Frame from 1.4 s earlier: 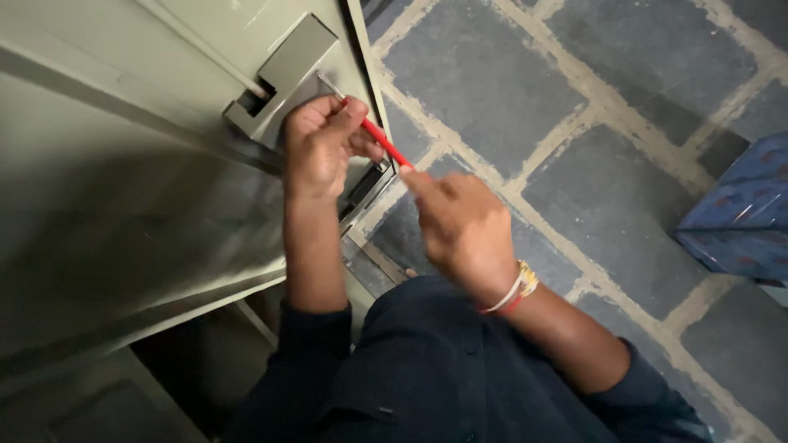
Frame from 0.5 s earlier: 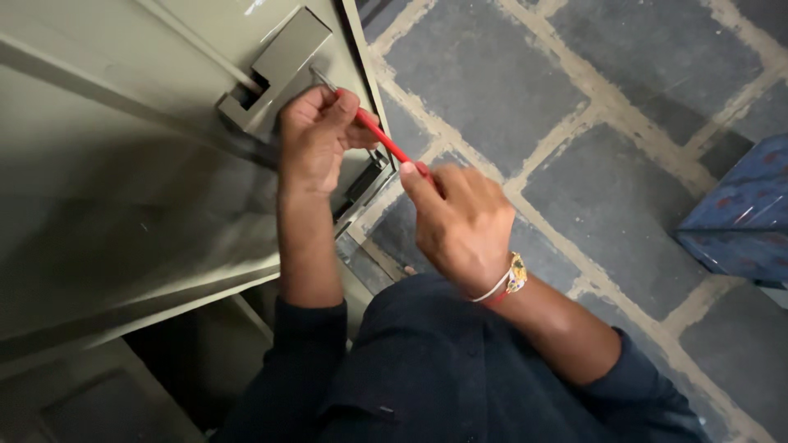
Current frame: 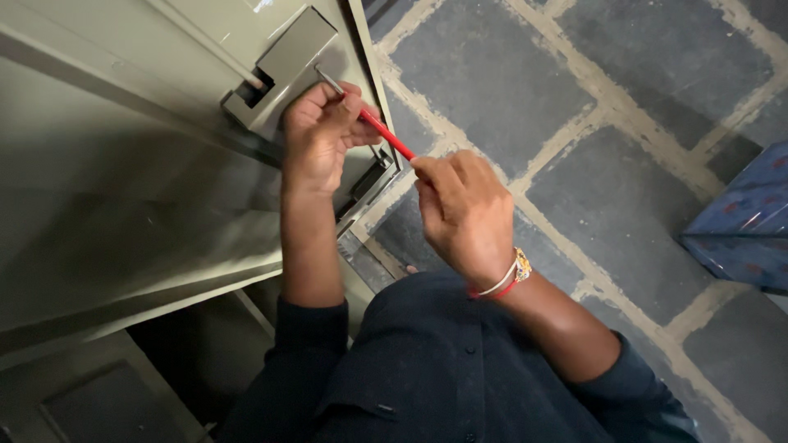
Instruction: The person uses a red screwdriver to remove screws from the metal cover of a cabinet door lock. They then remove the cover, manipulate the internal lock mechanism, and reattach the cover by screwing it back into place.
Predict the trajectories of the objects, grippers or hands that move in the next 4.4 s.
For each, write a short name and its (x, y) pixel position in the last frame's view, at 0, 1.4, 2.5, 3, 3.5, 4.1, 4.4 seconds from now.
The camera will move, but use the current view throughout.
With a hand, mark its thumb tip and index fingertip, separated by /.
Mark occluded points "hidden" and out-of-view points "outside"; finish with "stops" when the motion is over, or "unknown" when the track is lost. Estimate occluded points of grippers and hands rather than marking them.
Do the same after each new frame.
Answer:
red screwdriver: (385, 134) (372, 175) (364, 158) (362, 158) (358, 146) (359, 141) (367, 146)
left hand: (349, 94)/(356, 92) (339, 129)/(345, 131) (340, 118)/(346, 125) (339, 110)/(345, 121) (336, 98)/(342, 111) (336, 101)/(343, 107) (335, 98)/(342, 103)
right hand: (421, 182)/(418, 163) (390, 180)/(377, 184) (375, 169)/(378, 163) (373, 158)/(365, 165) (369, 150)/(359, 145) (370, 153)/(365, 142) (379, 147)/(366, 139)

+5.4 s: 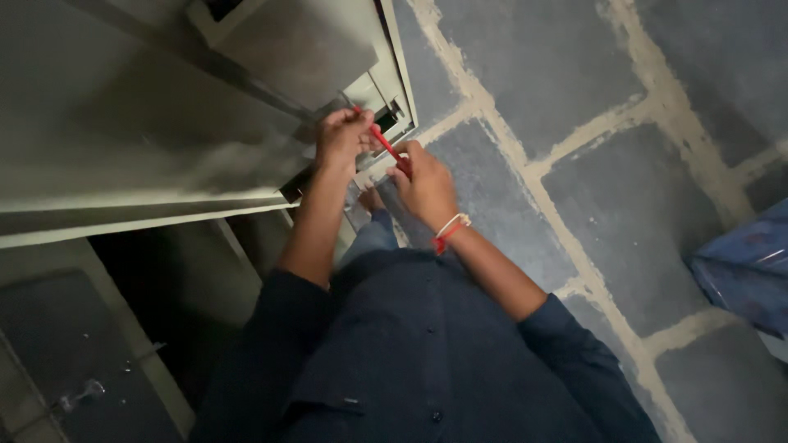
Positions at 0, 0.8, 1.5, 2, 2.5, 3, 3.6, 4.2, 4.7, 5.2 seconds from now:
red screwdriver: (382, 139) (376, 126) (379, 118) (434, 110) outside outside outside outside outside outside
metal lock cover: (288, 43) (288, 43) (288, 43) (288, 43) (288, 43) outside outside outside outside outside
steel cabinet door: (199, 89) (199, 89) (199, 89) (227, 74) (211, 26) outside outside outside outside outside
left hand: (377, 96)/(375, 103) (373, 94)/(373, 97) (361, 75)/(359, 74) (344, 50)/(353, 51) (334, 38)/(338, 36) (341, 20)/(346, 17) (329, 13)/(335, 0) (323, 19)/(338, 7) (327, 19)/outside (290, 123)/(297, 118)
right hand: (390, 158)/(395, 146) (371, 138)/(384, 141) (379, 131)/(390, 137) (443, 129)/(451, 133) outside outside outside outside outside outside

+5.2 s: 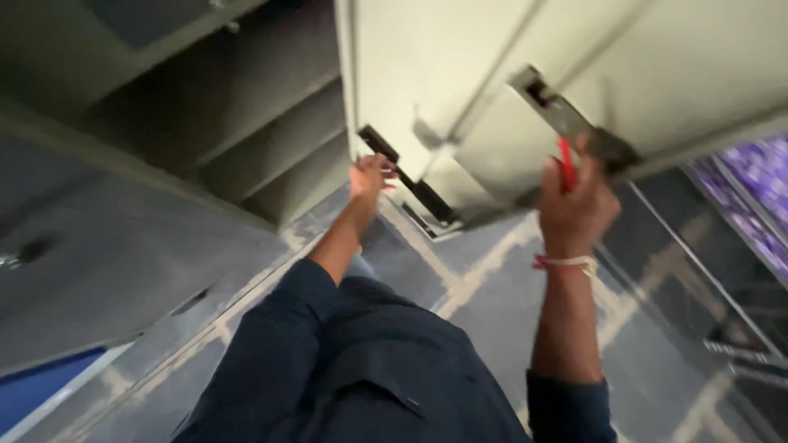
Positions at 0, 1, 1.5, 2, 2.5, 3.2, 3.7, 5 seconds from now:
red screwdriver: (568, 166) (540, 196) (527, 200) (533, 200) (541, 206) (542, 205) (542, 206) (486, 209)
metal lock cover: (532, 141) (521, 143) (527, 145) (539, 145) (548, 148) (548, 149) (545, 149) (539, 150)
steel cabinet door: (486, 86) (494, 59) (504, 56) (516, 53) (524, 55) stops
left hand: (381, 143)/(387, 148) (525, 158)/(522, 91) (533, 158)/(538, 144) (552, 157)/(549, 143) (560, 161)/(560, 145) (564, 160)/(560, 146) (566, 156)/(556, 147) (560, 159)/(558, 147)
right hand: (549, 158)/(579, 141) (524, 182)/(563, 180) (514, 186)/(531, 198) (519, 188)/(532, 206) (524, 197)/(535, 216) (526, 193)/(537, 216) (528, 193)/(537, 216) (478, 189)/(468, 188)

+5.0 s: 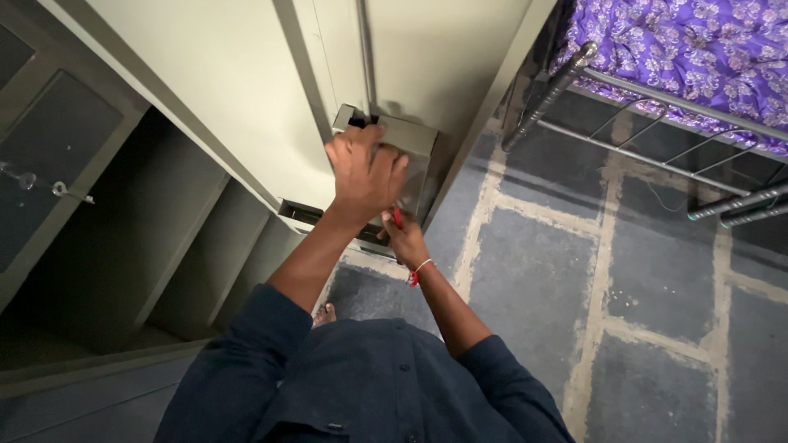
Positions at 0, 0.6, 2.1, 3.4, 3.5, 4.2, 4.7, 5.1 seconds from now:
red screwdriver: (398, 218) (399, 218) (389, 265) (455, 368) (460, 377) (467, 214) (457, 242) (390, 297)
metal lock cover: (394, 155) (395, 155) (321, 219) (119, 234) (117, 239) hidden hidden hidden
steel cabinet door: (323, 98) (323, 98) (323, 98) (323, 98) (323, 98) (333, 128) (360, 178) (276, 252)
left hand: (403, 157)/(393, 150) (409, 160)/(393, 149) (266, 231)/(267, 231) (106, 242)/(102, 246) (103, 240)/(98, 244) (322, 252)/(315, 243) (448, 281)/(415, 263) (374, 322)/(362, 310)
right hand: (380, 207)/(375, 208) (380, 206)/(376, 209) (381, 265)/(385, 266) (438, 368)/(444, 377) (440, 375)/(437, 382) (471, 184)/(464, 195) (447, 226)/(424, 243) (395, 315)/(367, 301)

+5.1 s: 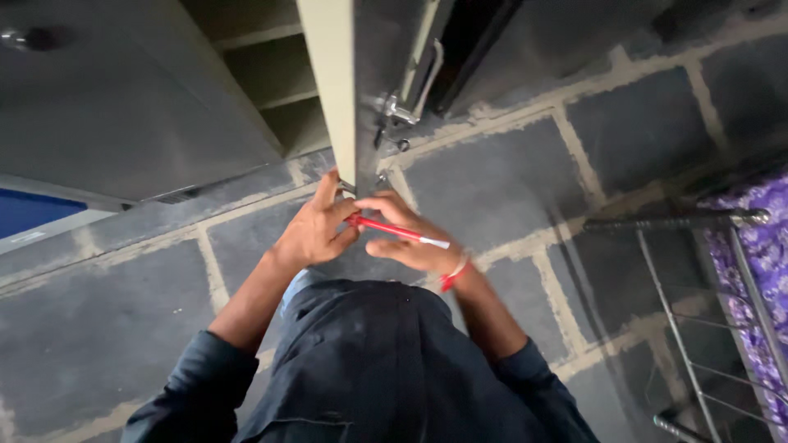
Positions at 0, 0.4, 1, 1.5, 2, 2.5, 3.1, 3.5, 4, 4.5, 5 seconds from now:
red screwdriver: (392, 229) (377, 232) (456, 274) (472, 268) (418, 78) (440, 50) (437, 236) (467, 267) (488, 237) (488, 233) (490, 229)
steel cabinet door: (357, 80) (425, 59) (489, 81) (498, 86) (506, 89) (512, 90) (512, 92) (504, 83) (508, 78) (513, 81) (514, 84)
left hand: (358, 232)/(360, 213) (341, 236)/(338, 225) (415, 259)/(413, 251) (423, 252)/(422, 248) (425, 149)/(413, 135) (454, 126)/(440, 111) (410, 233)/(403, 229) (428, 237)/(427, 229) (450, 216)/(452, 207) stops
right hand: (382, 244)/(372, 210) (415, 126)/(400, 126) (555, 91)/(543, 80) (558, 91)/(545, 81) (541, 102)/(532, 93) (515, 125)/(509, 118) (565, 68)/(570, 55) (583, 61)/(590, 50) (595, 164)/(607, 153) (524, 154)/(538, 140) (514, 143)/(527, 130)

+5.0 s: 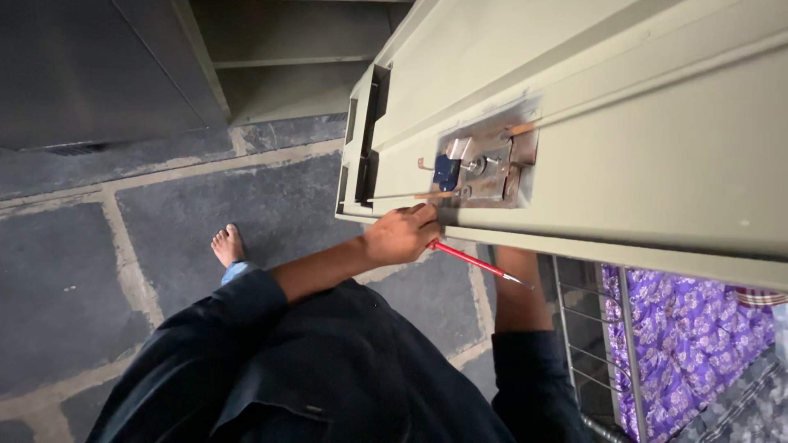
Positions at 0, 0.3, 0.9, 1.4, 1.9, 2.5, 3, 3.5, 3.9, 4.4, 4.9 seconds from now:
red screwdriver: (468, 260) (468, 257) (465, 256) (466, 256) (468, 255) (429, 262) (395, 232) (424, 246) (437, 219) (440, 188) (436, 215)
steel cabinet door: (495, 123) (497, 118) (495, 118) (495, 117) (493, 117) (497, 135) (460, 157) (460, 157) (459, 152) (455, 158) (456, 151)
left hand: (433, 240)/(435, 234) (433, 239)/(436, 232) (430, 236)/(434, 231) (431, 237)/(435, 232) (431, 237)/(433, 232) (404, 275)/(410, 248) (401, 215)/(408, 221) (435, 221)/(433, 224) (419, 251)/(429, 242) (423, 250)/(426, 246) (414, 246)/(431, 240)
right hand: (487, 176)/(499, 166) (492, 184)/(502, 175) (508, 164)/(517, 158) (505, 175)/(512, 170) (485, 182)/(491, 178) (407, 253)/(408, 240) (390, 248)/(391, 242) (417, 268)/(423, 252) (431, 258)/(439, 242) (439, 219)/(444, 199) (427, 247)/(437, 244)

